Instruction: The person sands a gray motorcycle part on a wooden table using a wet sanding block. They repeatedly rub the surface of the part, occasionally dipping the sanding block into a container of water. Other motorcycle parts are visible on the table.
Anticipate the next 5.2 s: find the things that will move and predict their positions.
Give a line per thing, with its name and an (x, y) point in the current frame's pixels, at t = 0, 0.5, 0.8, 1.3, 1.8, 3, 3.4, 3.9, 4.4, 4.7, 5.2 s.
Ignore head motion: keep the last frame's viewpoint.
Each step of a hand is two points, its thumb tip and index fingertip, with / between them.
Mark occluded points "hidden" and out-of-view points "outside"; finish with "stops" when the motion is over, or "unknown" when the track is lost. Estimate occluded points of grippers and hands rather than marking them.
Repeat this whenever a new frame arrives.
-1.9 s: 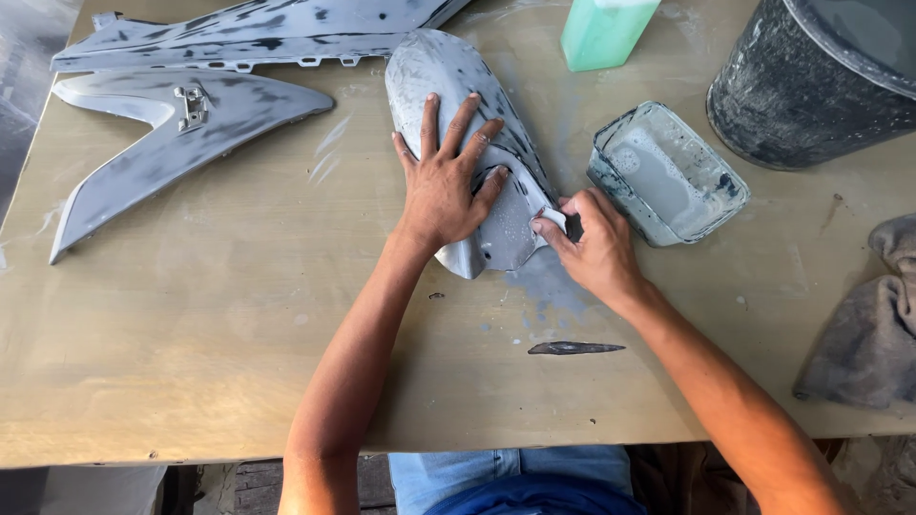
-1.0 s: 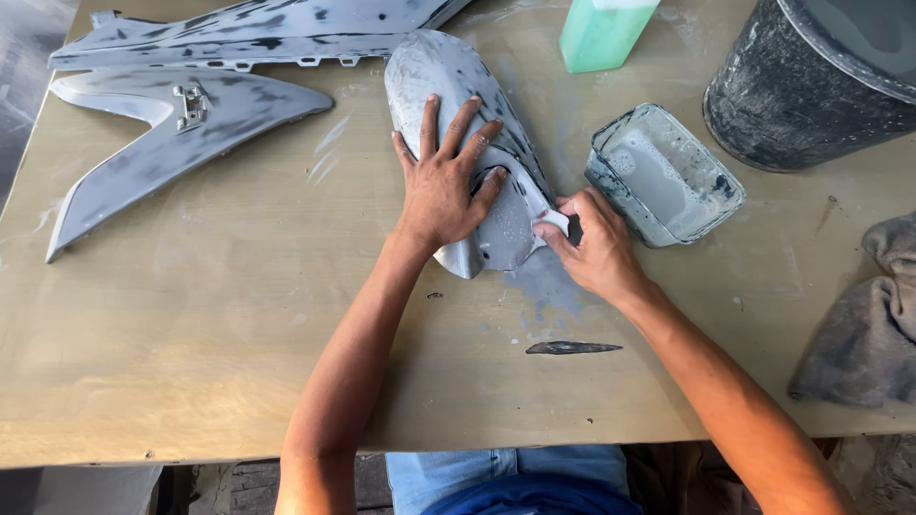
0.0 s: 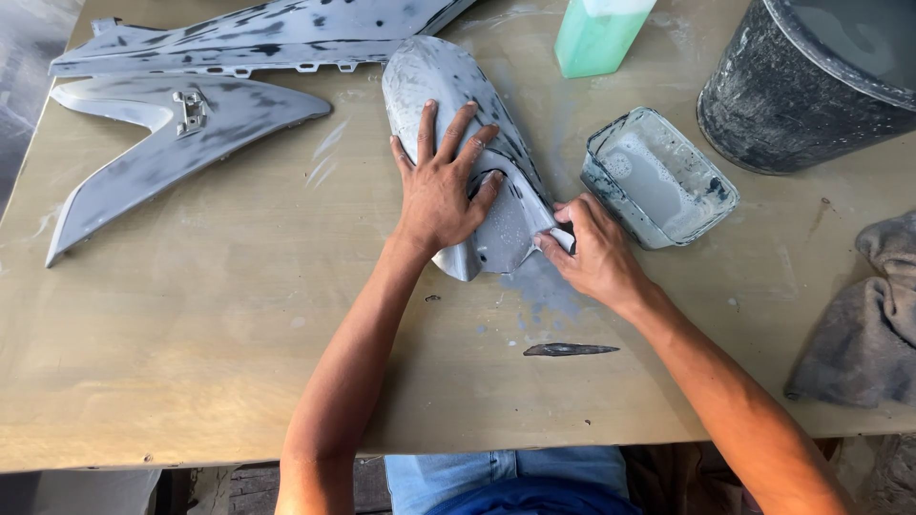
small sanding pad: (561, 239) (559, 229) (553, 232) (547, 226) (559, 222) (544, 231) (542, 230) (546, 234) (547, 232) (550, 232) (543, 238)

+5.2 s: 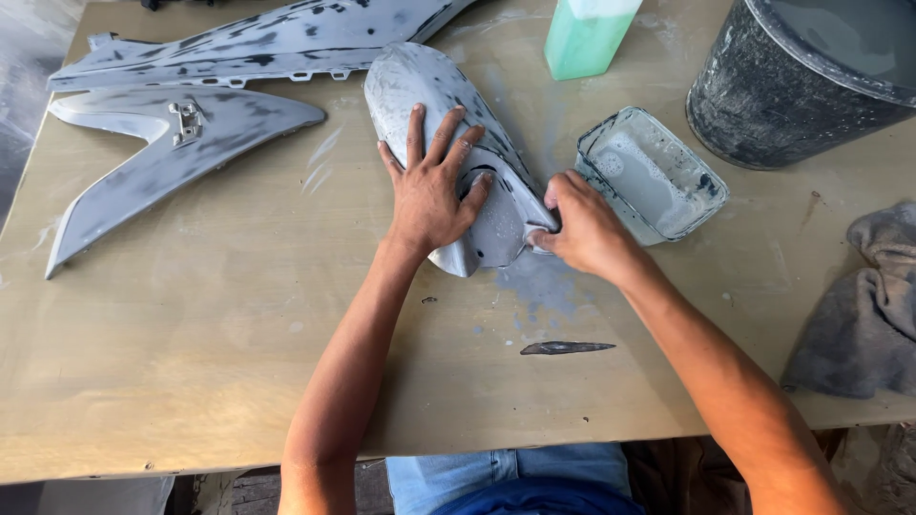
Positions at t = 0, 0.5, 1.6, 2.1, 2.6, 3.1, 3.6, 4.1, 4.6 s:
small sanding pad: (535, 236) (537, 236) (546, 230) (625, 162) (612, 137) (538, 216) (531, 221) (523, 205) (507, 202)
right hand: (538, 238)/(551, 208) (537, 236)/(550, 209) (544, 229)/(552, 210) (632, 170)/(617, 158) (619, 137)/(613, 126) (535, 225)/(540, 209) (530, 229)/(538, 189) (522, 218)/(535, 193) (498, 210)/(532, 171)

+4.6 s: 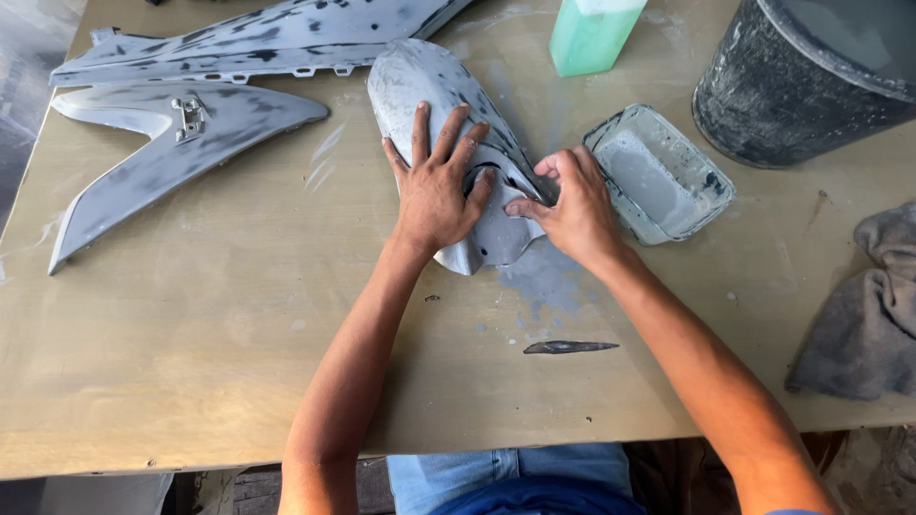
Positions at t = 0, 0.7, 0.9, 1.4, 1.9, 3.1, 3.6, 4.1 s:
small sanding pad: (514, 202) (497, 186) (495, 174) (498, 184) hidden hidden hidden hidden
left hand: (485, 178)/(487, 127) (470, 165)/(485, 124) (464, 164)/(480, 122) (465, 171)/(481, 127) (454, 145)/(468, 112) (446, 126)/(464, 110) stops
right hand: (505, 210)/(539, 172) (505, 188)/(501, 182) (502, 215)/(483, 187) (474, 261)/(480, 200) (481, 295)/(486, 219) (464, 242)/(473, 175) (484, 274)/(483, 198) (494, 304)/(511, 223)

